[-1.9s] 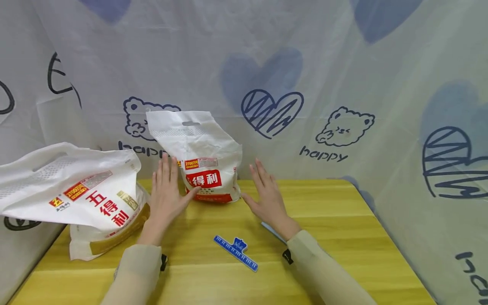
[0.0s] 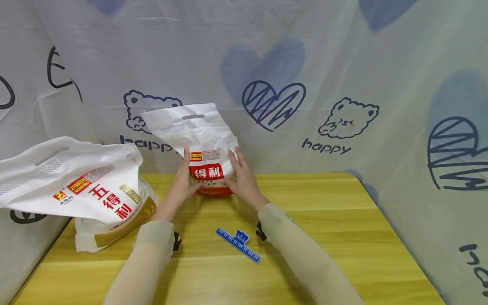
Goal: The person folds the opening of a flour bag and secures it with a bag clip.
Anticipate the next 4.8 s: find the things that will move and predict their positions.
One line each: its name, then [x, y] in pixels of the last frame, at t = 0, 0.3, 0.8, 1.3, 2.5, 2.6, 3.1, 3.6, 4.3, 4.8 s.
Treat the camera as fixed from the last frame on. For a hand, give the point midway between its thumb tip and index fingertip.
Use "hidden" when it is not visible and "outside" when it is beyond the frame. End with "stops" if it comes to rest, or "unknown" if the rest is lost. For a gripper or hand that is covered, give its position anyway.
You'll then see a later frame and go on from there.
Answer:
white flour bag with red label: [204, 154] [204, 155] [206, 154] [218, 156] [259, 159] [262, 160] [277, 161] [284, 163] stops
left hand: [197, 166] [197, 166] [197, 167] [210, 167] [248, 168] [251, 168] [265, 170] [270, 173] [263, 157] [275, 125]
right hand: [225, 164] [224, 164] [225, 164] [237, 165] [275, 170] [278, 171] [292, 173] [297, 172] [320, 160] [320, 156]

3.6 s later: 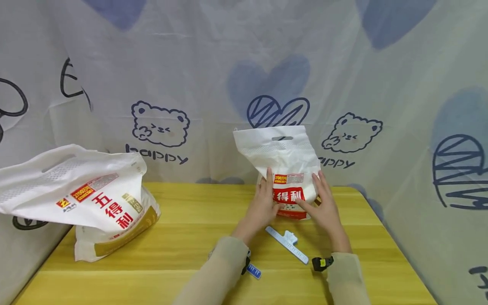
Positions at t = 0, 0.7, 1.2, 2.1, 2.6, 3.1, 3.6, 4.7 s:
left hand: [273, 184] [266, 168] [279, 136] [296, 132] [293, 134] [290, 139] [283, 146] [288, 145]
right hand: [301, 184] [324, 173] [324, 169] [324, 168] [325, 169] [322, 169] [319, 172] [317, 171]

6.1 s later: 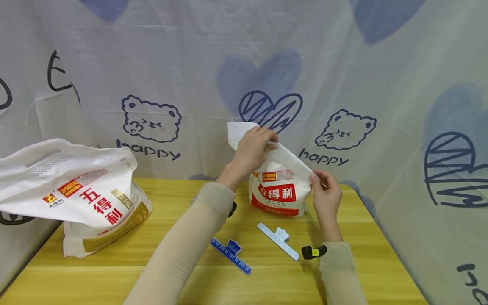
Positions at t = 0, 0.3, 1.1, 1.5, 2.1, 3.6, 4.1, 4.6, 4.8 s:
light blue bag clip: [279, 240] [279, 240] [279, 240] [279, 240] [278, 240] [279, 240] [281, 237] [282, 230] [284, 225]
right hand: [309, 171] [308, 172] [301, 185] [285, 205] [275, 225] [275, 226] [277, 223] [280, 219] [283, 215]

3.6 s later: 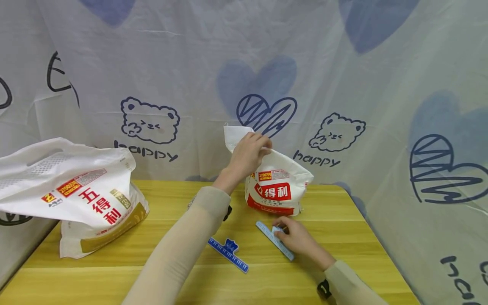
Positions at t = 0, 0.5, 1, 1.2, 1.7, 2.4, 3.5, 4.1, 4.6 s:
light blue bag clip: [275, 238] [277, 235] [279, 228] [280, 222] [284, 210] [302, 189] [312, 160] [302, 156] [296, 159]
right hand: [271, 225] [273, 222] [276, 217] [279, 214] [286, 204] [303, 188] [312, 158] [304, 155] [297, 157]

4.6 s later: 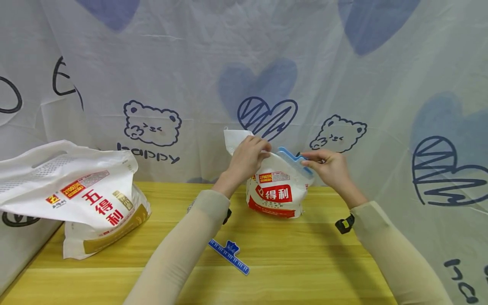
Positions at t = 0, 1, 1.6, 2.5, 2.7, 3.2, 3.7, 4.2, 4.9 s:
left hand: [267, 153] [269, 152] [268, 151] [258, 150] [251, 153] [227, 160] [185, 166] [126, 184] [77, 205]
right hand: [297, 159] [291, 165] [292, 163] [293, 157] [289, 160] [264, 172] [237, 183] [209, 186] [172, 187]

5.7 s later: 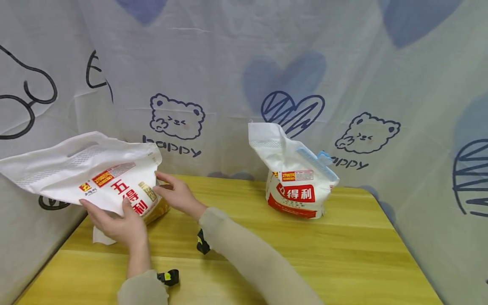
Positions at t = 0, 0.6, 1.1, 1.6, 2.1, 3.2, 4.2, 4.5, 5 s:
white flour bag with gold band: [111, 184] [112, 183] [117, 181] [133, 176] [150, 172] [195, 168] [211, 167] stops
left hand: [109, 198] [114, 193] [123, 190] [140, 187] [155, 183] [194, 176] [208, 176] [202, 175] [191, 160]
right hand: [157, 178] [153, 181] [159, 181] [172, 179] [186, 179] [222, 181] [240, 183] [244, 184] [253, 175]

